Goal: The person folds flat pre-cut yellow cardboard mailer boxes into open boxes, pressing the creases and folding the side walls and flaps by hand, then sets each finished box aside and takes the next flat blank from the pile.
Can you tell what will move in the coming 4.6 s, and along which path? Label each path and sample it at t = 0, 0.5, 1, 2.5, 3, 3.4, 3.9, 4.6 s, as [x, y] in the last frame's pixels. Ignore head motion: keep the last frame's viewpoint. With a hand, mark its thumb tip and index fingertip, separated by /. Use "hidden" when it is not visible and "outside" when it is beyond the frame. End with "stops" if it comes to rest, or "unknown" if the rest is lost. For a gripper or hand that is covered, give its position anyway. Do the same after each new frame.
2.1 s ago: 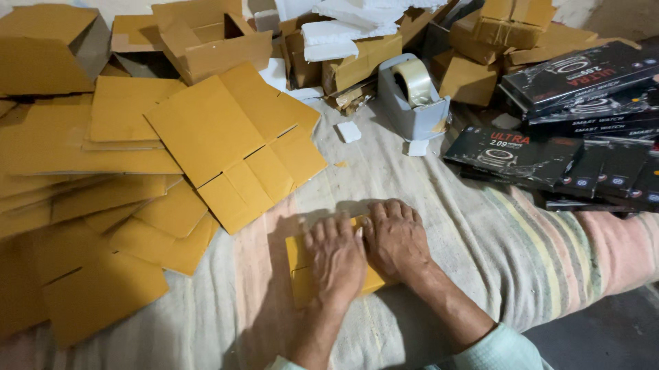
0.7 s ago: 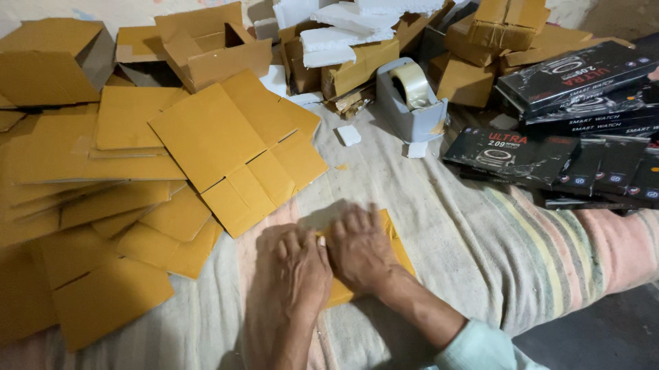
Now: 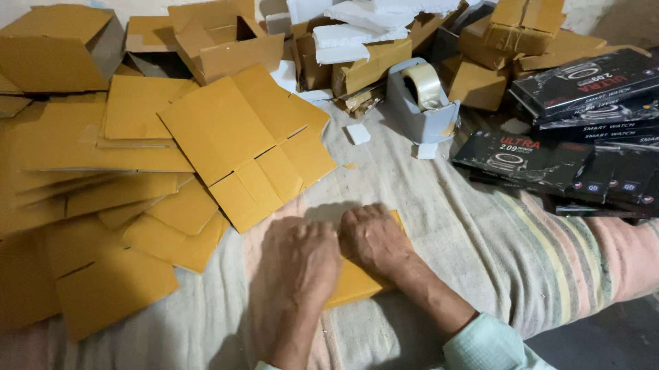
left hand: [330, 233]/[327, 228] [335, 231]/[325, 238] [336, 244]/[314, 219] [322, 245]/[310, 230] [316, 244]/[310, 228] [318, 243]/[309, 229] [339, 259]/[311, 224] [317, 259]/[313, 230]
right hand: [346, 236]/[353, 227] [349, 234]/[363, 226] [360, 241]/[367, 208] [369, 236]/[376, 215] [376, 234]/[378, 212] [370, 236]/[378, 213] [359, 254]/[373, 213] [375, 248]/[369, 209]

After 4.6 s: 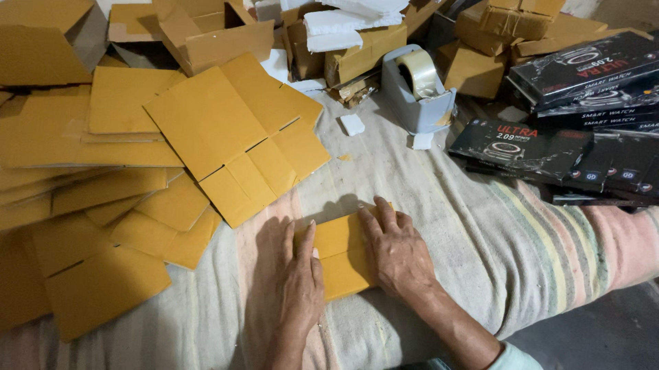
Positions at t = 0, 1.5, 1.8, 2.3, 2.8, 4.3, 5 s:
yellow cardboard mailer box: [348, 254] [347, 254] [346, 246] [346, 248] [341, 242] [344, 271] [347, 273]
left hand: [312, 253]/[308, 224] [321, 249]/[286, 240] [336, 241]/[279, 226] [332, 241]/[275, 223] [322, 245]/[261, 214] [309, 289]/[296, 257] [320, 235]/[314, 240]
right hand: [371, 241]/[364, 201] [374, 221]/[397, 200] [354, 239]/[405, 193] [361, 233]/[405, 195] [377, 229]/[385, 198] [371, 240]/[383, 205] [368, 234]/[373, 222]

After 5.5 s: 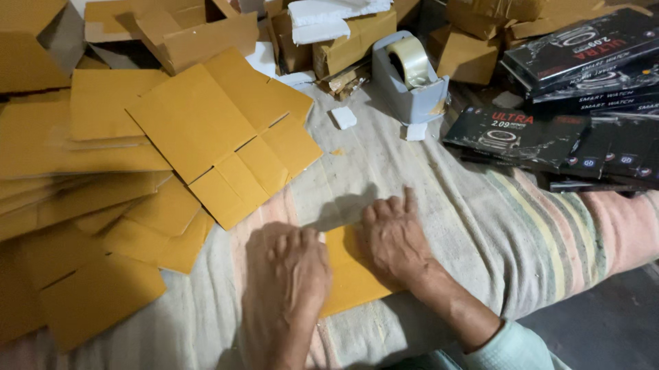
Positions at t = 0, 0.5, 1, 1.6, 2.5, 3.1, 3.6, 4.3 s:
left hand: [323, 242]/[315, 237] [334, 261]/[321, 231] [355, 312]/[325, 259] [355, 308]/[323, 259] [318, 278]/[298, 247] [316, 252]/[294, 226] [295, 250]/[273, 228] [317, 243]/[293, 217]
right hand: [360, 237]/[370, 217] [358, 250]/[365, 214] [390, 287]/[380, 235] [384, 288]/[380, 241] [375, 279]/[376, 230] [358, 237]/[376, 194] [375, 223]/[385, 188] [364, 227]/[374, 187]

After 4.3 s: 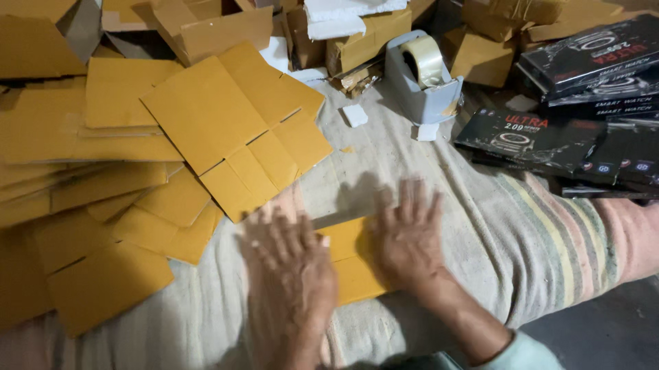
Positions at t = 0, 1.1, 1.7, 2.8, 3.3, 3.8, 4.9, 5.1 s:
yellow cardboard mailer box: [353, 260] [360, 259] [360, 240] hidden hidden hidden hidden hidden
yellow cardboard mailer box: [219, 139] [219, 139] [219, 139] [367, 167] [384, 248] [361, 276] [342, 256] [343, 261]
left hand: [324, 239]/[300, 213] [335, 279]/[290, 241] [276, 260]/[264, 237] [265, 251]/[263, 249] [255, 289]/[279, 256] [265, 294]/[239, 248] [330, 319]/[283, 269] [332, 318]/[300, 300]
right hand: [371, 226]/[382, 186] [396, 260]/[422, 216] [411, 220]/[407, 213] [441, 236]/[499, 175] [488, 248]/[482, 222] [481, 271]/[455, 208] [408, 297]/[416, 254] [409, 315]/[415, 282]

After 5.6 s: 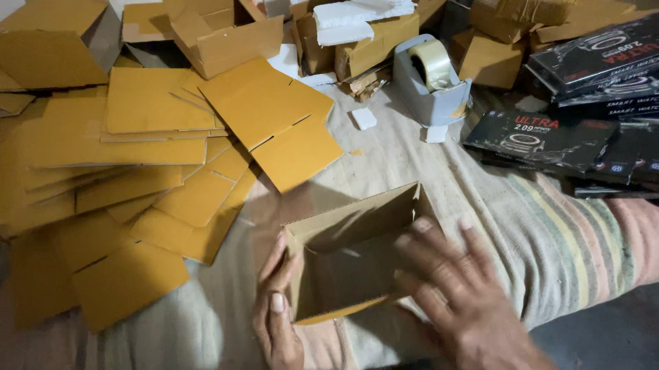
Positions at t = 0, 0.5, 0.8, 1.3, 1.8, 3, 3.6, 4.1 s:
yellow cardboard mailer box: [360, 255] [376, 257] [374, 261] [370, 259] [366, 248] [365, 254] [368, 249] [358, 254]
left hand: [270, 291]/[292, 254] [352, 311]/[364, 294] [345, 334]/[353, 319] [330, 285]/[281, 229] [323, 277]/[313, 235] [397, 224]/[390, 191] [352, 222]/[340, 218] [341, 216]/[334, 222]
right hand: [410, 317]/[407, 282] [459, 307]/[461, 251] [420, 325]/[410, 261] [427, 259]/[450, 196] [418, 257]/[414, 212] [405, 238]/[401, 192] [388, 230]/[394, 192] [371, 223]/[376, 212]

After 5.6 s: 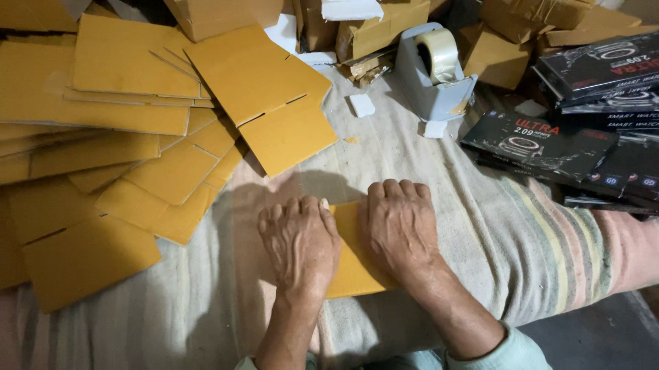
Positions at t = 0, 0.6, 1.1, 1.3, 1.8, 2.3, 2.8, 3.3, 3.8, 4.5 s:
yellow cardboard mailer box: [346, 250] [348, 249] [357, 246] [357, 245] [354, 242] [358, 242] [361, 240] [361, 240] [361, 239] [355, 245]
left hand: [322, 207]/[314, 213] [333, 206]/[323, 214] [353, 301]/[315, 217] [350, 298]/[332, 221] [328, 296]/[290, 226] [341, 297]/[317, 229] [345, 295]/[332, 232] [339, 273]/[332, 228] [344, 249]/[330, 210] [313, 231]/[293, 195]
right hand: [362, 203]/[376, 202] [362, 202]/[375, 203] [345, 282]/[361, 197] [366, 287]/[358, 206] [387, 287]/[387, 207] [396, 282]/[385, 219] [374, 276]/[362, 222] [364, 274]/[354, 224] [355, 254]/[356, 211] [384, 221]/[391, 178]

